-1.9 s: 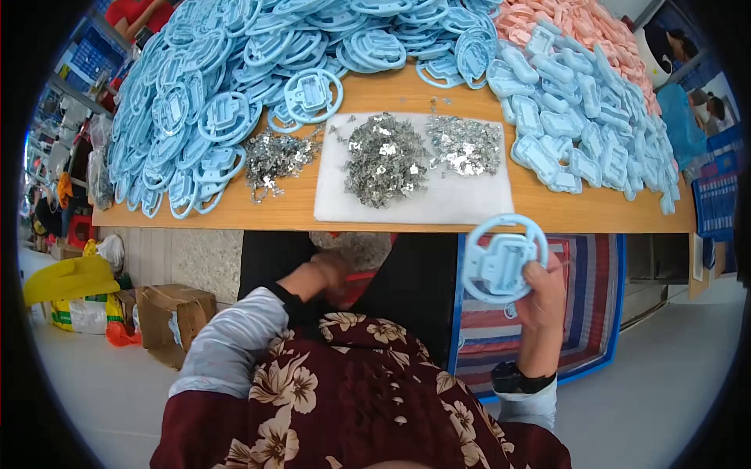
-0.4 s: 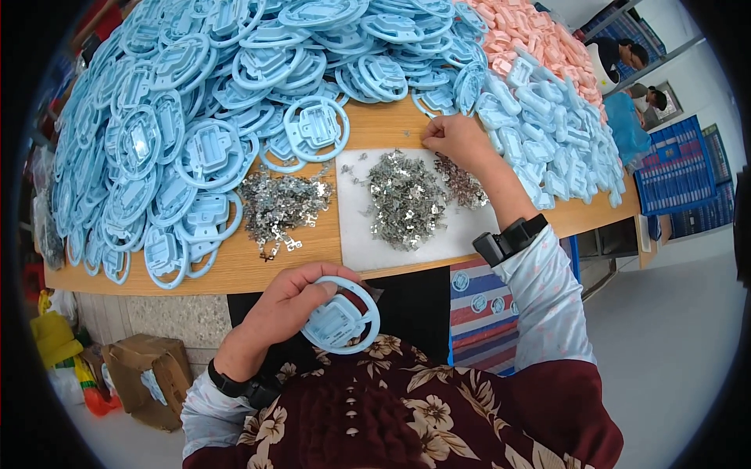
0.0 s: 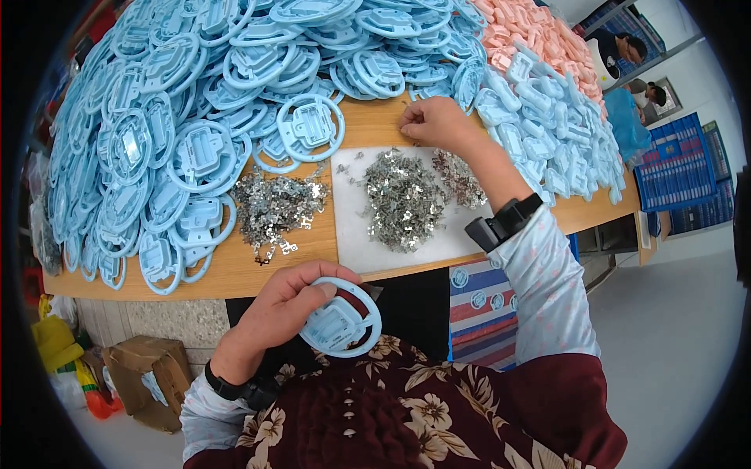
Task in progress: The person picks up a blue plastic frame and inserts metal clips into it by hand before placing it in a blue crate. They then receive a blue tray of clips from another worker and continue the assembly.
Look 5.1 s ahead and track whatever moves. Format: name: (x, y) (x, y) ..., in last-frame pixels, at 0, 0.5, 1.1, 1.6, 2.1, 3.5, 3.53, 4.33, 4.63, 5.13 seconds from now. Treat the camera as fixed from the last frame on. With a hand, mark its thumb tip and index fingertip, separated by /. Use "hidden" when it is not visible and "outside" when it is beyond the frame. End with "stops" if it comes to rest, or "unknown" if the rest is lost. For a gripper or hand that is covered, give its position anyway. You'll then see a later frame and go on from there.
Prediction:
light blue round plastic frame: (340, 319) (343, 316) (348, 311) (348, 311) (361, 310) (401, 312) (404, 313) (357, 304) (358, 287) (364, 315)
right hand: (408, 132)/(407, 125) (420, 142)/(415, 133) (449, 132)/(445, 123) (473, 152)/(472, 146) (457, 206)/(456, 199) (447, 252)/(449, 246) (446, 254)/(447, 248) (393, 257)/(390, 253) (417, 231)/(412, 232) (408, 255)/(404, 249)

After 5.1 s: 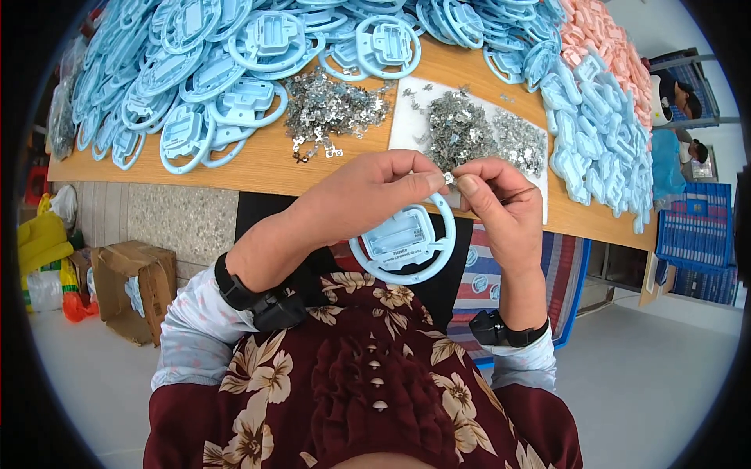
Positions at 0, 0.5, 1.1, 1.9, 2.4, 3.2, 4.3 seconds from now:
light blue round plastic frame: (401, 236) (418, 179) (415, 185) (413, 216) (404, 210) stops
small silver metal clip: (448, 178) (452, 218) (453, 222) (438, 192) (412, 185) stops
left hand: (439, 182)/(444, 192) (412, 131)/(434, 132) (414, 175)/(418, 137) (426, 202)/(435, 181) (412, 198)/(424, 182) (410, 192)/(420, 177) (409, 198)/(419, 173)
right hand: (466, 182)/(462, 177) (461, 214)/(459, 216) (462, 224)/(462, 221) (445, 200)/(449, 194) (464, 196)/(458, 180) (455, 214)/(433, 184) (449, 212)/(435, 188)

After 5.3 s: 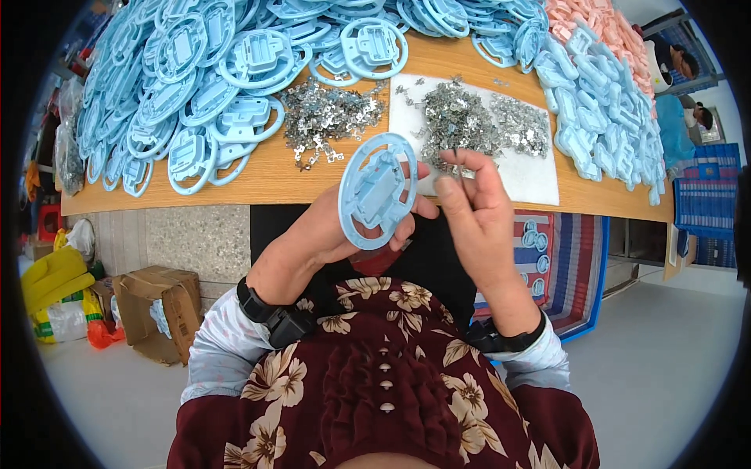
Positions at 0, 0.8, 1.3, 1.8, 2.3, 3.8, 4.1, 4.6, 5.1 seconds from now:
light blue round plastic frame: (378, 191) (379, 203) (399, 184) (334, 244) (321, 235) (346, 222) (350, 219) (350, 217) (349, 213)
thin metal pick tool: (455, 164) (434, 176) (399, 162) (367, 151) (340, 142) hidden hidden (380, 193) (376, 189)
small silver metal clip: hidden hidden hidden hidden (326, 149) (369, 175) (361, 189) stops
left hand: (392, 179)/(423, 172) (388, 179)/(432, 193) (401, 180)/(432, 176) (327, 223)/(340, 215) (318, 202)/(332, 198) (343, 170)/(355, 176) (342, 168)/(353, 176) (348, 180)/(358, 178) (349, 192)/(350, 172)
right hand: (445, 178)/(444, 160) (442, 183)/(432, 180) (414, 237)/(418, 214) (371, 165)/(374, 149) (342, 156)/(353, 147) (379, 179)/(378, 177) (371, 197)/(371, 188) (380, 199)/(376, 189) (374, 196)/(375, 186)

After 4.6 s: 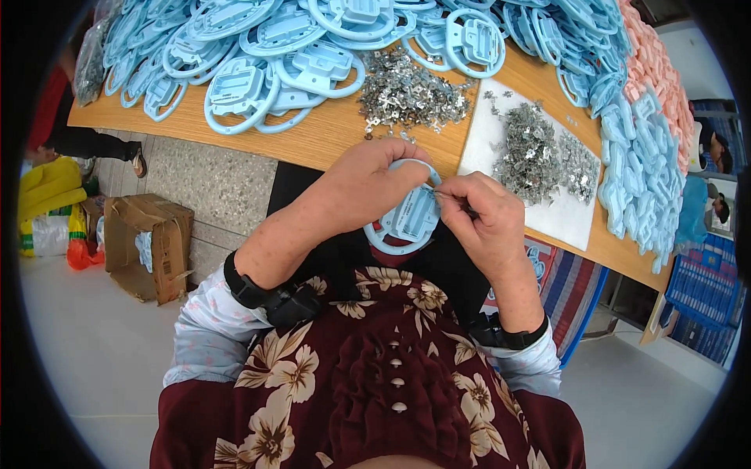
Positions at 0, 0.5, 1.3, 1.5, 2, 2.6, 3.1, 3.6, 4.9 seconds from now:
thin metal pick tool: (448, 196) (446, 190) (461, 177) (462, 185) (441, 168) hidden hidden hidden hidden
left hand: (417, 171)/(423, 170) (414, 184)/(416, 161) (416, 178)/(415, 164) (412, 174)/(414, 162) (418, 176)/(418, 163) (407, 163)/(414, 161) stops
right hand: (445, 201)/(446, 191) (441, 197)/(445, 187) (451, 189)/(451, 180) (457, 199)/(458, 189) (443, 186)/(448, 180) (458, 221)/(442, 186) (456, 218)/(438, 182) (463, 209)/(442, 182) (470, 210)/(445, 186)

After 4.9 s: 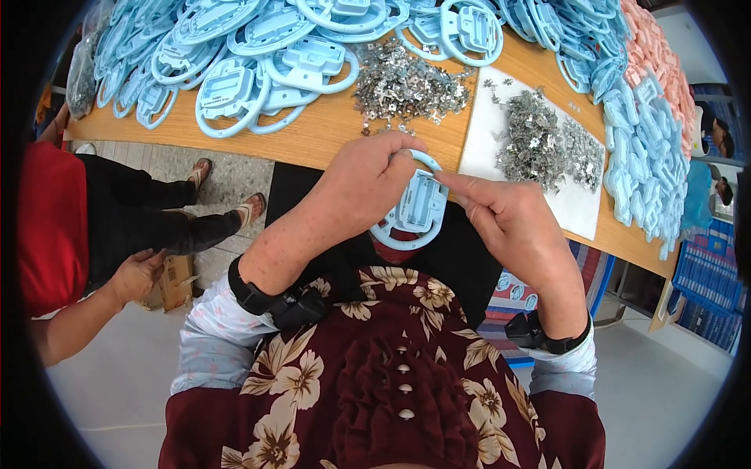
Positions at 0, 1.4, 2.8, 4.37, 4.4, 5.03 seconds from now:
light blue round plastic frame: (411, 202) (425, 192) (551, 230) (611, 120) (610, 118) (570, 72)
thin metal pick tool: hidden (508, 179) (579, 268) hidden hidden hidden
left hand: (402, 157)/(417, 153) (436, 172)/(457, 151) (578, 205)/(582, 206) (626, 97)/(623, 101) (622, 95)/(620, 99) (590, 56)/(551, 48)
right hand: (474, 203)/(447, 179) (507, 193)/(493, 171) (574, 281)/(591, 259) (680, 263)/(679, 262) (682, 258)/(682, 260) (687, 214)/(699, 223)

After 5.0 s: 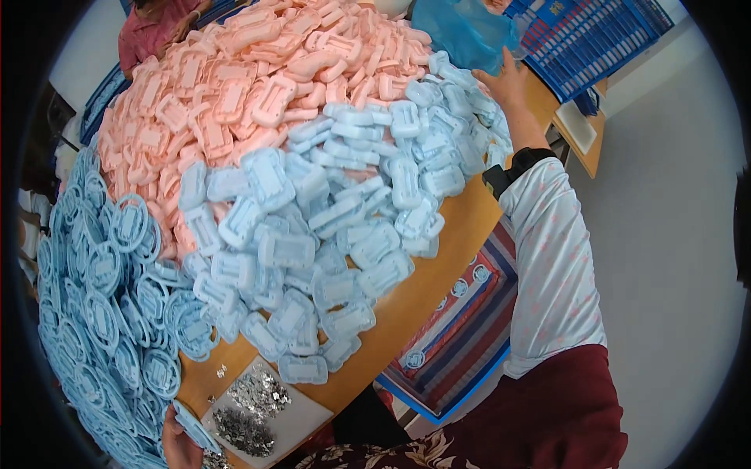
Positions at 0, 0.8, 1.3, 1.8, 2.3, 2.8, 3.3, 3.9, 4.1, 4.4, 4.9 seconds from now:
light blue round plastic frame: (195, 427) (193, 445) (195, 446) outside outside outside outside outside (219, 468) (234, 449) hidden
teal plastic bag: (462, 30) (465, 23) (473, 8) hidden hidden hidden hidden (669, 176) (623, 159) (562, 74) (468, 29)
left hand: (181, 428)/(180, 404) (185, 445)/(187, 434) (181, 447)/(179, 429) outside/(201, 467) outside outside outside/(298, 458) (297, 452)/(339, 417) (264, 452)/(282, 424) (205, 444)/(219, 417) (238, 417)/(254, 432)
right hand: (474, 71)/(502, 47) outside outside unknown

